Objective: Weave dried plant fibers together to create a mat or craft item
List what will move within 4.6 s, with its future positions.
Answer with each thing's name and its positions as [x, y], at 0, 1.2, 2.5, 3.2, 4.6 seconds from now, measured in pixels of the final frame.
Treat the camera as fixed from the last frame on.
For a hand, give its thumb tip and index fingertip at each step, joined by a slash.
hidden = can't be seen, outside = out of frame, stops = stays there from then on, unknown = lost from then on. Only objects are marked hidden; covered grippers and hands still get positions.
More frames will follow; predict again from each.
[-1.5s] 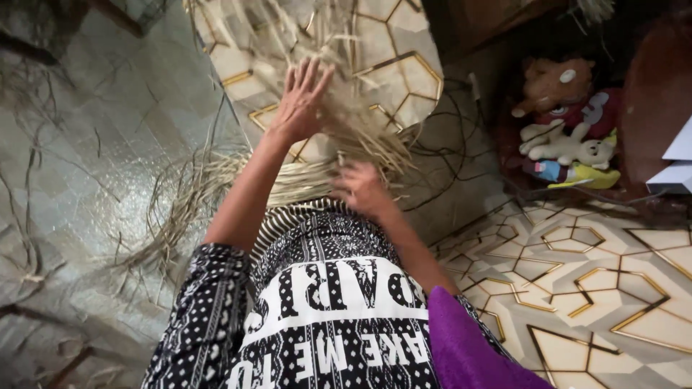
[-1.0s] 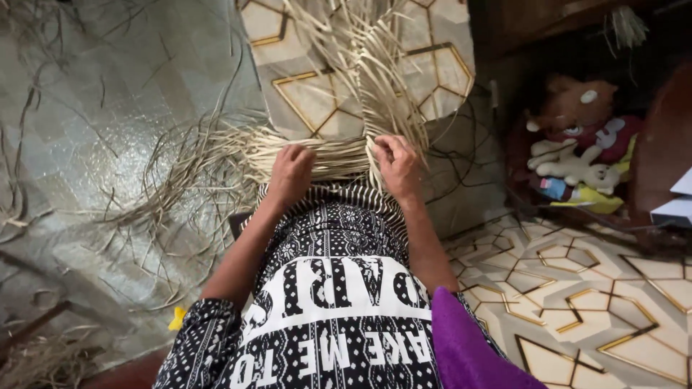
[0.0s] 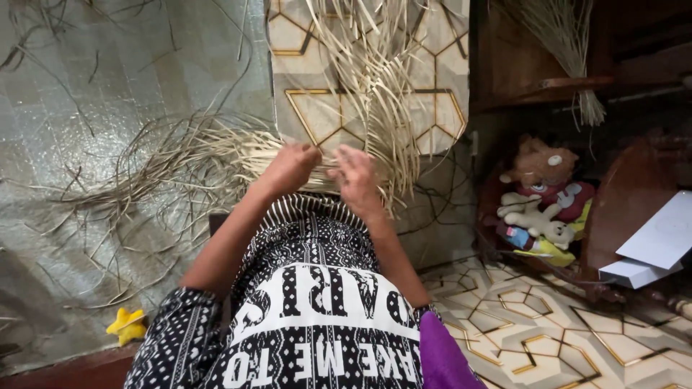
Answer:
long dried fiber strands: hidden [444, 140] [421, 107] [365, 150] [329, 165]
left hand: [317, 165]/[315, 163] [332, 172]/[345, 162] [318, 160]/[316, 161] [281, 195]/[282, 189] [107, 194]/[103, 208]
right hand: [331, 169]/[331, 157] [358, 165]/[355, 166] [381, 158]/[391, 156] [395, 124]/[379, 130] [482, 129]/[474, 128]

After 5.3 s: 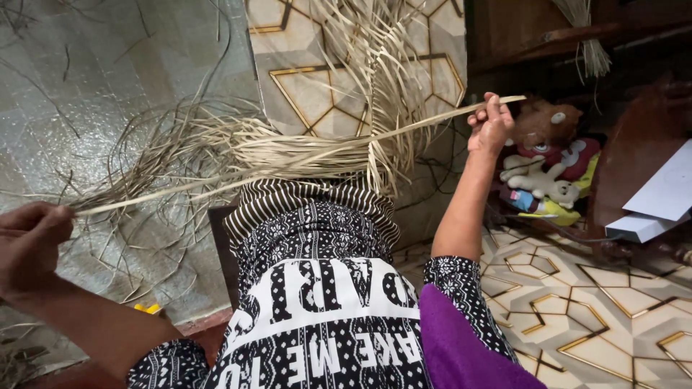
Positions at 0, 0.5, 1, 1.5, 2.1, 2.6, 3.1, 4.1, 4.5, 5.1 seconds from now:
long dried fiber strands: [308, 158] [348, 153] [532, 41] [369, 137] [499, 126] [438, 97] [362, 157] [360, 133] [341, 150] [412, 132]
left hand: [66, 210]/[65, 221] [101, 218]/[107, 216] [255, 158]/[261, 146] [205, 152]/[218, 136] outside [287, 181]/[291, 171] [242, 162]/[257, 148] [186, 129]/[180, 105] [255, 149]/[250, 146] [212, 150]/[210, 154]
right hand: [495, 96]/[488, 97] [553, 103]/[545, 103] [554, 103]/[579, 67] [353, 140]/[351, 143] [564, 136]/[557, 145] [398, 127]/[391, 124] [398, 152]/[398, 161] [319, 166]/[316, 166] [340, 155]/[340, 154] [415, 131]/[417, 135]

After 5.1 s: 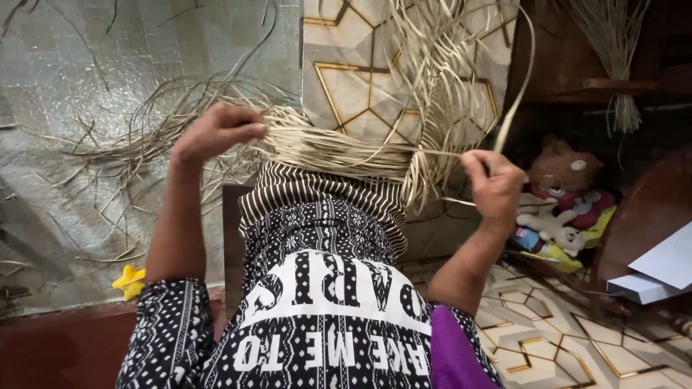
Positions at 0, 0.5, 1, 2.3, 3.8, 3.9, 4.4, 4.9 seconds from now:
long dried fiber strands: [465, 156] [542, 119] [438, 131] [552, 175] [490, 135] [475, 134] [347, 174] [341, 193]
left hand: [266, 133]/[263, 137] [104, 118]/[99, 112] [318, 139]/[315, 137] [62, 73]/[83, 80] [340, 145]/[343, 141] [345, 145]/[347, 140] [271, 68]/[278, 85] [16, 23]/[18, 7]
right hand: [464, 154]/[465, 159] [504, 152]/[485, 147] [388, 146]/[382, 142] [649, 227]/[615, 206] [452, 157]/[434, 134] [441, 164]/[419, 129] [362, 188]/[361, 204] [371, 210]/[376, 216]

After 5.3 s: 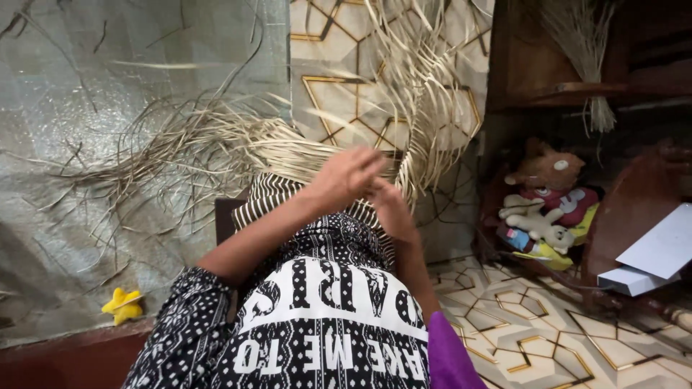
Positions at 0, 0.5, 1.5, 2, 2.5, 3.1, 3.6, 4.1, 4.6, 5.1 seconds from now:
long dried fiber strands: [362, 173] [451, 156] [394, 155] [412, 155] [415, 168] [484, 46] [382, 120] [338, 86] [379, 51] [377, 48]
left hand: [377, 175]/[390, 162] [274, 167]/[279, 168] [325, 186]/[324, 189] [112, 169]/[104, 176] [84, 213]/[73, 215] [268, 129]/[273, 127] [369, 128]/[364, 130] [150, 104]/[146, 94] [399, 119]/[408, 111] [411, 83]/[403, 97]
right hand: [351, 194]/[347, 183] [564, 149]/[571, 143] [417, 126]/[400, 140] [540, 145]/[524, 147] [570, 143]/[553, 147] [687, 145]/outside [386, 121]/[385, 118] [463, 76]/[465, 80] [460, 81]/[460, 79] [430, 91]/[429, 90]

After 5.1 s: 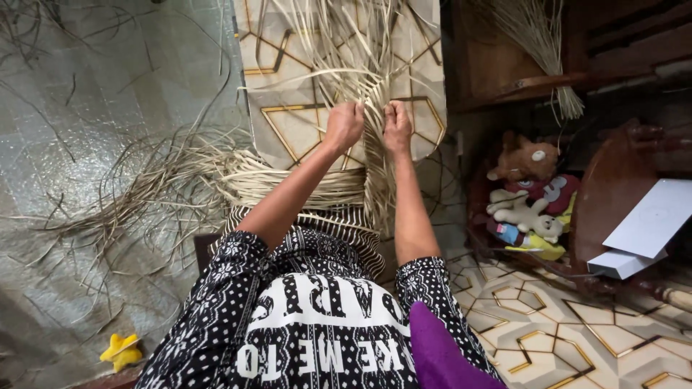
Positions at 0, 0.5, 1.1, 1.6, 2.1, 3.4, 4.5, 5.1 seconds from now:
partly woven fiber mat strip: [374, 121] [371, 130] [323, 134] [316, 140] [328, 149] [337, 153] [326, 145] [334, 148]
long dried fiber strands: [330, 73] [344, 73] hidden hidden hidden hidden hidden hidden
left hand: [365, 103]/[361, 116] [357, 111]/[354, 120] [299, 122]/[298, 128] [300, 109]/[299, 127] [330, 125]/[325, 137] [327, 147]/[326, 148] [307, 132]/[308, 145] [320, 134]/[324, 131]
right hand: [388, 106]/[388, 105] [381, 113]/[379, 112] [349, 137]/[349, 136] [342, 142]/[338, 142] [349, 139]/[348, 136] [354, 118]/[356, 112] [338, 105]/[339, 106] [333, 105]/[334, 100]

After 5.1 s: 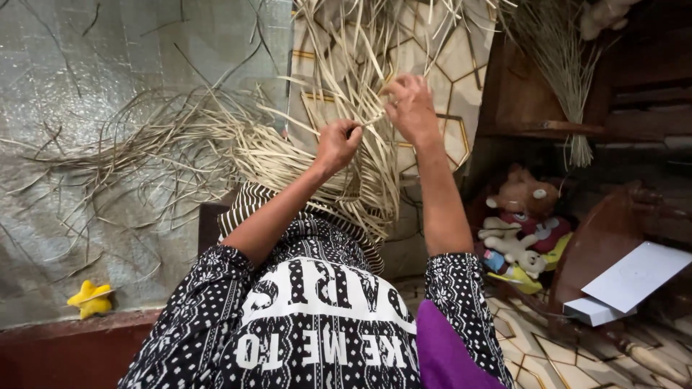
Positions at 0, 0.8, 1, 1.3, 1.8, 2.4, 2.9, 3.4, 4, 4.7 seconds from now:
left hand: [361, 132]/[364, 130] [362, 134]/[366, 134] [361, 128]/[366, 128] [361, 125]/[365, 127] [370, 124]/[370, 125] [369, 125]/[372, 130] [369, 126]/[370, 127] [372, 126]/[375, 125] [368, 124]/[370, 121] [371, 117]/[367, 122]
right hand: [380, 107]/[383, 103] [355, 117]/[360, 115] [372, 134]/[372, 129] [369, 135]/[371, 129] [381, 122]/[387, 118] [379, 136]/[379, 131] [371, 121]/[383, 117] [372, 114]/[365, 104] [368, 115]/[374, 112] [376, 132]/[381, 131]

